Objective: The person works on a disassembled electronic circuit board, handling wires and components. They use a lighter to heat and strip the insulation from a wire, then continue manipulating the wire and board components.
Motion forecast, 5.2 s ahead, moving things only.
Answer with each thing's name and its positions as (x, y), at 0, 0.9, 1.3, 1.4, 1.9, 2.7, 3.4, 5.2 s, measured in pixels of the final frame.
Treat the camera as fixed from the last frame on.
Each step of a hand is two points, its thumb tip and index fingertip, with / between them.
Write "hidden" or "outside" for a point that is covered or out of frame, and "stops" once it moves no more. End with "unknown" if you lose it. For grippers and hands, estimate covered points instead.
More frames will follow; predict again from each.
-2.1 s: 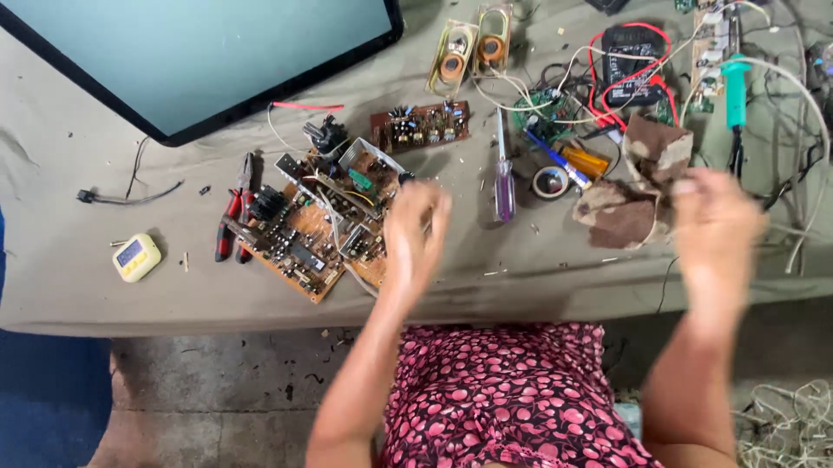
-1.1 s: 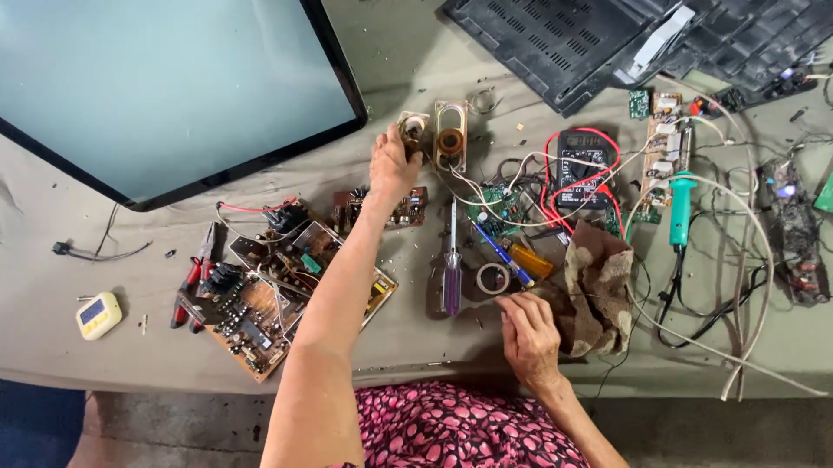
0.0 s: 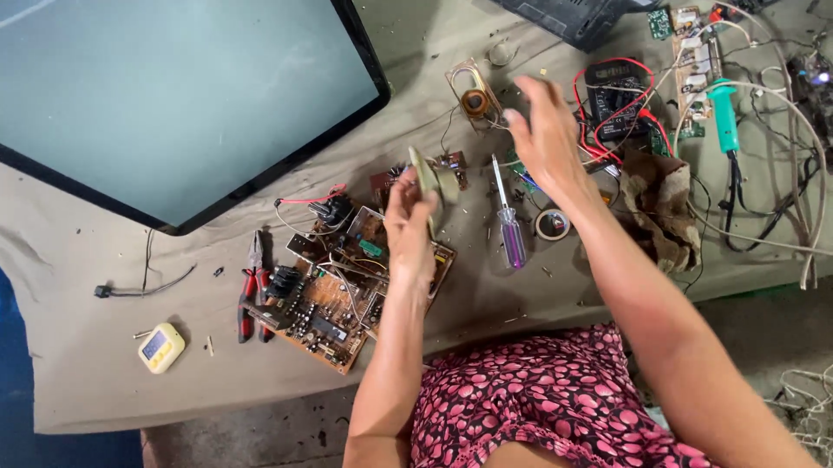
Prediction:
oval metal-frame speaker: (429, 179) (502, 226) (485, 238) stops
oval metal-frame speaker: (472, 95) (488, 74) (484, 111) (476, 125) (453, 159) (448, 186) (463, 182) (390, 159)
thin black wire: hidden hidden (580, 150) (571, 165) (541, 199) (501, 177) hidden hidden
left hand: (432, 194)/(422, 172) (483, 256)/(489, 220) (455, 206)/(455, 187) (431, 191)/(434, 162) (420, 188)/(431, 168) (431, 223)/(420, 196) (462, 212)/(452, 184) (383, 167)/(379, 174)
right hand: (510, 109)/(518, 78) (504, 81)/(506, 65) (508, 117)/(474, 105) (497, 134)/(464, 121) (474, 179)/(449, 146) (516, 160)/(500, 156) (460, 192)/(445, 154) unknown

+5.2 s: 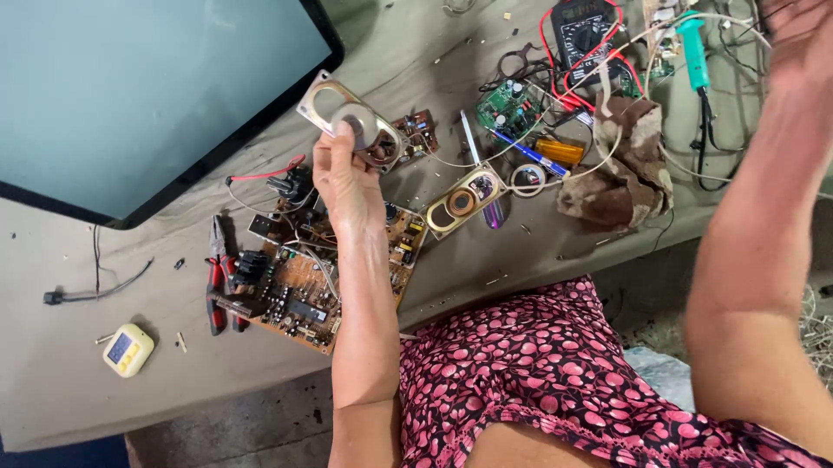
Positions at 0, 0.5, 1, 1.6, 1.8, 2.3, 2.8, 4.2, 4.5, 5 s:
oval metal-frame speaker: (351, 122) (410, 46) (429, 47) (434, 48) (431, 59) (425, 87) stops
thin black wire: hidden hidden hidden (598, 123) (570, 146) (451, 246) (442, 307) (408, 321) (407, 322) (409, 314)
left hand: (343, 130)/(340, 139) (416, 53)/(400, 47) (442, 44)/(420, 54) (439, 61)/(423, 53) (423, 41)/(423, 50) (406, 219)/(411, 206) (378, 308)/(376, 296) (422, 328)/(421, 329) (417, 323)/(424, 326) (405, 313)/(413, 315)

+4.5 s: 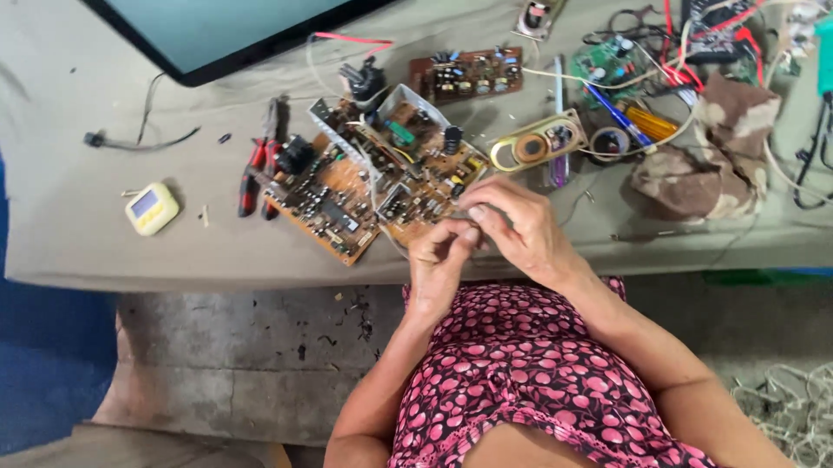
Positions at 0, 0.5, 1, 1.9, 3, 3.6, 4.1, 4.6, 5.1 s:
thin black wire: (471, 221) (472, 219) (470, 200) (492, 200) (419, 258) (448, 254) (461, 251) (471, 232) (482, 235)
left hand: (477, 231)/(485, 235) (465, 220)/(474, 223) (413, 181)/(418, 180) (480, 187)/(472, 197) (365, 241)/(375, 236) (414, 268)/(423, 267) (443, 269)/(455, 232) (440, 249)/(447, 239) (474, 242)/(485, 242)
right hand: (471, 205)/(460, 206) (472, 211)/(465, 201) (499, 204)/(495, 211) (513, 195)/(498, 189) (455, 254)/(446, 260) (490, 247)/(480, 249) (473, 247)/(459, 243) (496, 215)/(497, 218) (491, 228)/(480, 225)

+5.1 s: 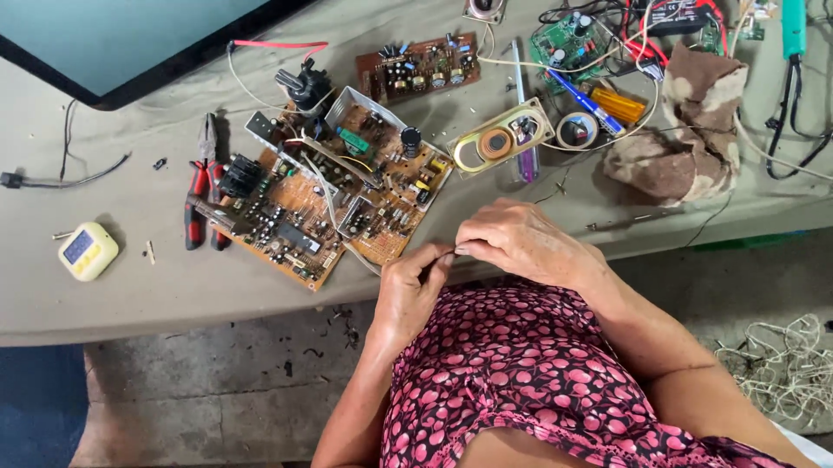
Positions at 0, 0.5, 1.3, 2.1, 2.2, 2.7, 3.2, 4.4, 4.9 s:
oval metal-frame speaker: (501, 138) (501, 138) (491, 141) (463, 108) stops
thin black wire: (454, 252) (465, 248) (483, 237) (492, 217) (498, 214) (511, 200) (480, 241) (479, 234) (470, 185)
left hand: (447, 260)/(459, 258) (436, 272)/(451, 276) (429, 265)/(436, 259) (427, 261)/(431, 262) (432, 258)/(435, 262) (440, 258)/(447, 262) (465, 255)/(469, 250) (461, 241)/(470, 247) (400, 228)/(414, 222)
right hand: (463, 243)/(451, 242) (489, 222)/(466, 218) (505, 168)/(495, 110) (575, 115)/(579, 95) (585, 157)/(575, 129) (571, 161)/(567, 128) (503, 225)/(474, 217) (503, 220)/(487, 217) (710, 120)/(714, 120)

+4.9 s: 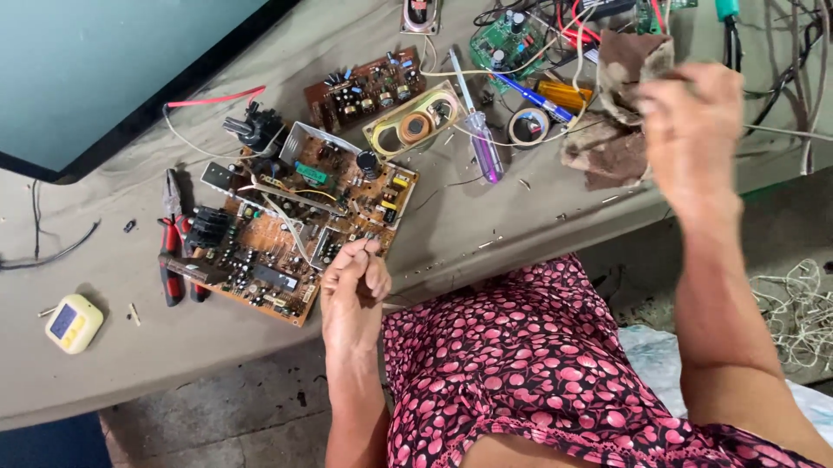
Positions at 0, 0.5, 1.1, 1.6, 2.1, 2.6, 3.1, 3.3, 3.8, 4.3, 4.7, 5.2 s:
thin black wire: (423, 202) (406, 207) (363, 225) (403, 225) (406, 242) (428, 261) (449, 279) (432, 283) (395, 244) (389, 243) stops
orange lighter: (565, 95) (559, 84) (662, 81) (472, 214) (452, 258) (464, 230) (475, 217) (472, 225) (445, 251) (419, 253) (411, 253) (412, 252)
left hand: (361, 255)/(375, 247) (361, 245)/(375, 243) (333, 236)/(352, 227) (370, 245)/(382, 239) (383, 263)/(392, 256) (407, 282)/(419, 275) (434, 303)/(446, 304) (414, 293)/(426, 294) (379, 267)/(386, 273) (370, 267)/(376, 272) stops
right hand: (646, 98)/(650, 98) (562, 98)/(580, 83) (666, 90)/(651, 45) (489, 203)/(454, 216) (461, 227)/(443, 269) (446, 238)/(441, 234) (451, 231)/(450, 230) (454, 227)/(442, 224) (443, 227)/(432, 262) (416, 228)/(401, 259) (411, 234)/(388, 251) (415, 232)/(390, 251)

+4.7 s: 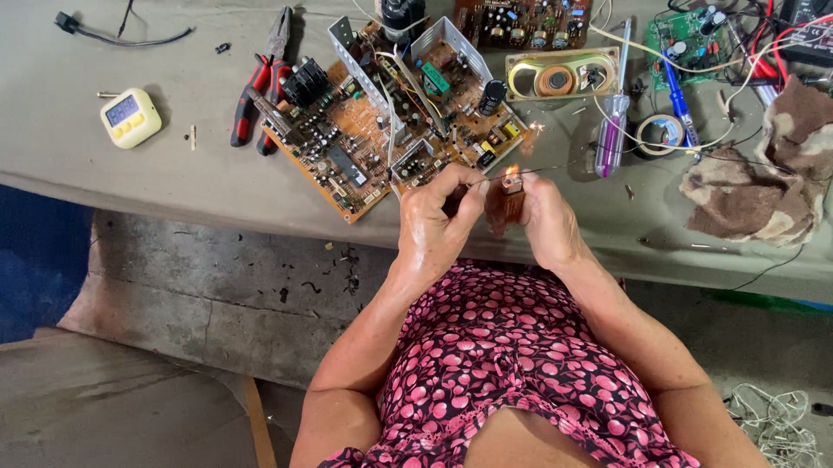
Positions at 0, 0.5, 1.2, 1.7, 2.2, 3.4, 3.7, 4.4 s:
thin black wire: (514, 173) (516, 173) (514, 180) (518, 176) (533, 179) (537, 171) stops
orange lighter: (512, 199) (513, 198) (511, 197) (575, 182) (593, 165) (534, 196) stops
left hand: (479, 185)/(484, 193) (483, 186)/(487, 194) (482, 187)/(487, 198) (485, 186)/(490, 196) (501, 195)/(504, 200) (506, 182)/(508, 193) stops
right hand: (522, 180)/(487, 187) (528, 180)/(490, 187) (527, 176)/(487, 187) (553, 175)/(541, 165) (562, 164)/(558, 164) (553, 170)/(504, 188) (555, 174)/(517, 184) (547, 182)/(513, 186)

